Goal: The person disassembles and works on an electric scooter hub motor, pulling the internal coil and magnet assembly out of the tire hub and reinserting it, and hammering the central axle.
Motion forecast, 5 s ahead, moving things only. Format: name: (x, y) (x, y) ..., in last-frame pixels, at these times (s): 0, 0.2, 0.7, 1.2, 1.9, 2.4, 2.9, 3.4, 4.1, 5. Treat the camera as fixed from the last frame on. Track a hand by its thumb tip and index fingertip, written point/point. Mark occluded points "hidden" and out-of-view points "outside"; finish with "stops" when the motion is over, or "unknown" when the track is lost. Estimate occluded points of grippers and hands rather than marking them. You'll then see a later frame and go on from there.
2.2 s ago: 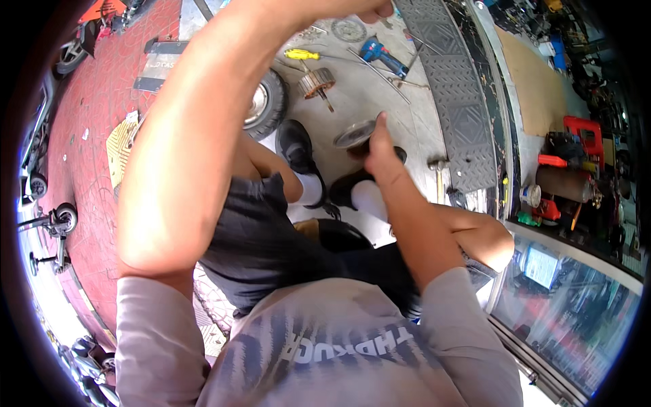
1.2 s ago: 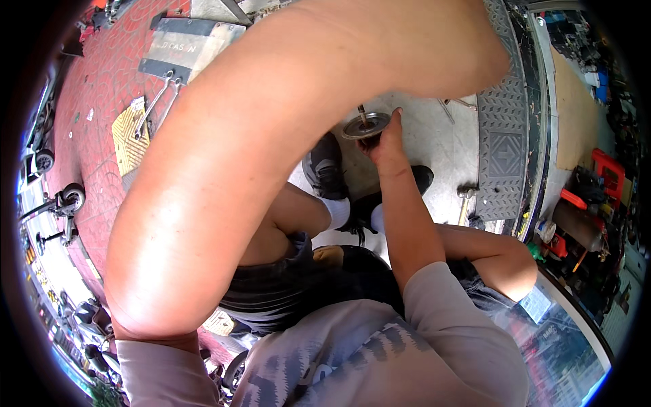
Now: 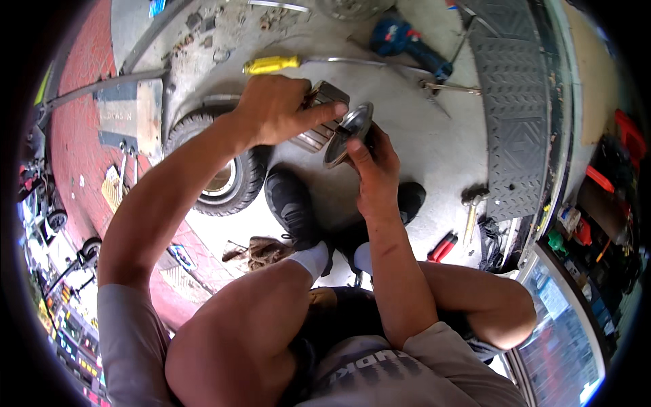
motor stator with copper coils and axle: (319, 117) (341, 113) outside outside (334, 404) (322, 376) (292, 393) (264, 378) (256, 406) outside
round metal motor end cover: (349, 134) (387, 129) (415, 405) (396, 393) (403, 368) (389, 347) (346, 381) (315, 375) outside (303, 386)
left hand: (343, 112)/(290, 111) (372, 86)/(302, 87) unknown
right hand: (351, 142)/(361, 120) (354, 183)/(410, 98) (397, 368)/outside (391, 374)/outside (390, 357)/(468, 392) (382, 353)/(429, 336) (336, 380)/(396, 388) (310, 377)/(344, 375) outside unknown

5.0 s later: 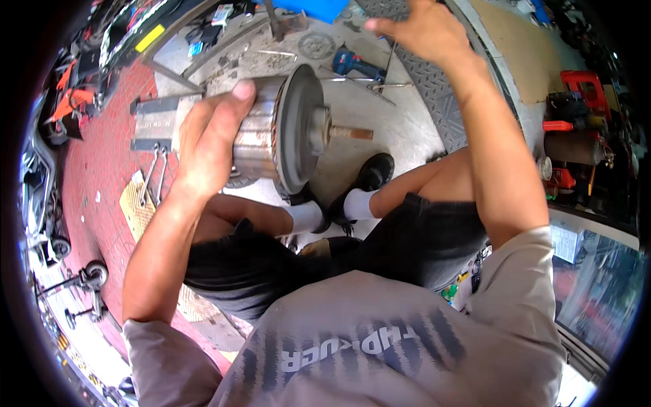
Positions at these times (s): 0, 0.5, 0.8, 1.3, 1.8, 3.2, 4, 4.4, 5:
motor stator with copper coils and axle: (260, 127) (247, 131) (238, 130) (222, 143) (241, 23) (296, 113) (286, 119) (281, 122) (281, 122)
round metal motor end cover: (302, 129) (289, 128) (271, 118) (255, 134) (288, 73) (299, 124) (291, 128) (282, 132) (282, 132)
black motor cable with colored wires: hidden hidden hidden hidden (91, 175) (208, 101) (204, 101) (206, 104) (215, 102)
left hand: (241, 80)/(268, 110) (227, 81)/(250, 99) (210, 78)/(227, 106) (212, 65)/(208, 126) (47, 135)/(107, 102) (197, 129)/(206, 142) (195, 122)/(205, 125) (198, 135)/(205, 133) (213, 128)/(216, 135)
right hand: (345, 49)/(371, 7) (360, 15)/(388, 2) (257, 138)/(277, 82) (241, 156)/(243, 124) outside/(291, 31) (351, 113)/(336, 130) (344, 111)/(333, 139) (345, 104)/(353, 119) (209, 98)/(205, 107)

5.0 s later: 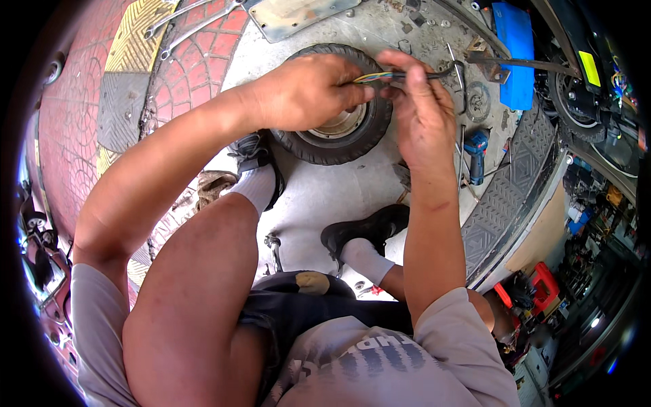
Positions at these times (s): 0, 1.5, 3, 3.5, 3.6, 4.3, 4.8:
black motor cable with colored wires: (412, 75) (408, 91) (386, 96) (378, 93) (378, 92) (379, 88) (379, 94)
left hand: (370, 94)/(350, 92) (297, 49)/(287, 46) (332, 98)/(335, 79) (332, 80)/(336, 77) (332, 77)/(334, 78) (333, 71)/(334, 76) (345, 67)/(345, 70)
right hand: (419, 66)/(389, 53) (354, 97)/(354, 90) (371, 96)/(356, 88) (362, 98)/(356, 92) (362, 99)/(358, 91) (370, 93)/(367, 83) (375, 97)/(376, 89)

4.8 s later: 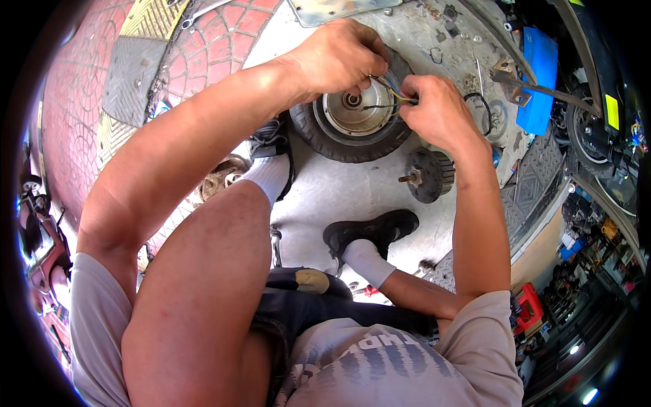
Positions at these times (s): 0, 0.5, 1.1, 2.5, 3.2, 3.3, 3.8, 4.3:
black motor cable with colored wires: (412, 100) (413, 107) (414, 114) (443, 136) (437, 128) (437, 130) (438, 138) (438, 130)
left hand: (386, 67)/(383, 70) (370, 82)/(373, 77) (397, 130)/(387, 123) (384, 148)/(387, 137) (385, 147)/(385, 134) (385, 148)/(385, 135) (382, 150)/(385, 138) (385, 150)/(390, 139)
right hand: (407, 102)/(407, 94) (422, 105)/(399, 95) (414, 95)/(400, 86) (413, 150)/(408, 147) (414, 146)/(407, 145) (413, 145)/(405, 144) (412, 152)/(405, 149) (414, 145)/(418, 133)

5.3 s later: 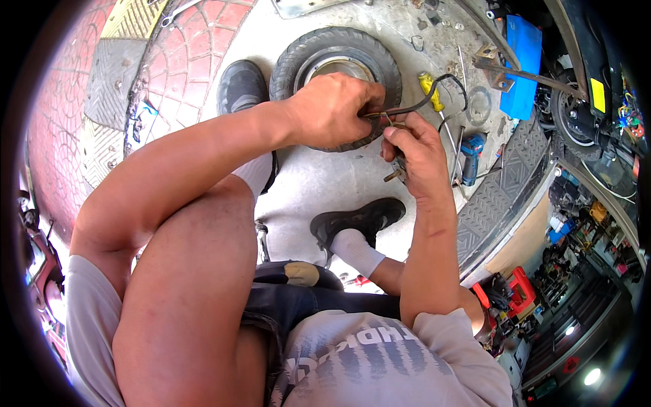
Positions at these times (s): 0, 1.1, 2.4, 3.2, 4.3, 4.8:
black motor cable with colored wires: (415, 107) (417, 96) (382, 93) (380, 62) (432, 76) (380, 86)
left hand: (365, 124)/(366, 111) (371, 109)/(373, 93) (399, 83)/(385, 97) (391, 66)/(372, 71) (395, 93)/(368, 103) (369, 108)/(353, 107)
right hand: (391, 130)/(380, 122) (396, 116)/(393, 113) (389, 92)/(367, 99) (361, 134)/(359, 152) (472, 73)/(468, 69) (378, 95)/(376, 75)

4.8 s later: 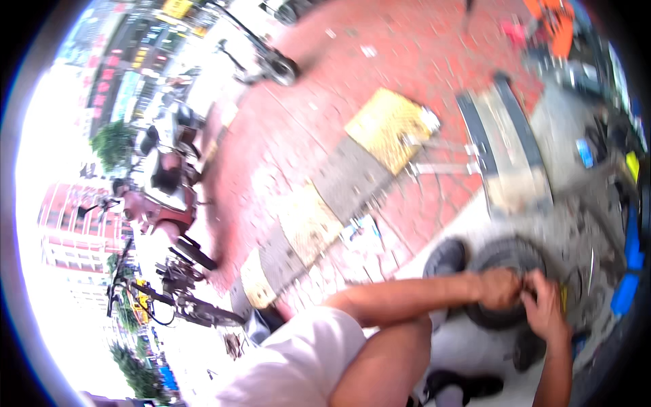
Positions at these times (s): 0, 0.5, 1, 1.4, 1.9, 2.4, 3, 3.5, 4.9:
scooter tire with metal hub: (506, 282) (506, 282) (506, 282) (506, 282) (502, 283) (503, 284) (503, 284) (502, 285) (524, 306)
black motor cable with colored wires: (529, 288) (524, 289) (549, 292) (552, 293) (551, 295) (552, 295) (551, 295) (552, 292) (568, 307)
left hand: (517, 302)/(508, 298) (506, 297)/(503, 291) (507, 297)/(506, 290) (506, 237)/(496, 224) (509, 248)/(481, 243) (511, 251)/(484, 246) (510, 252)/(484, 245) (511, 254)/(484, 244) (551, 291)/(525, 274)
right hand: (525, 295)/(529, 281) (526, 296)/(529, 290) (514, 293)/(516, 290) (515, 287)/(517, 284) (509, 290)/(513, 287) (509, 290)/(512, 289) (510, 288)/(514, 285) (507, 284)/(513, 281) (527, 308)/(532, 298)

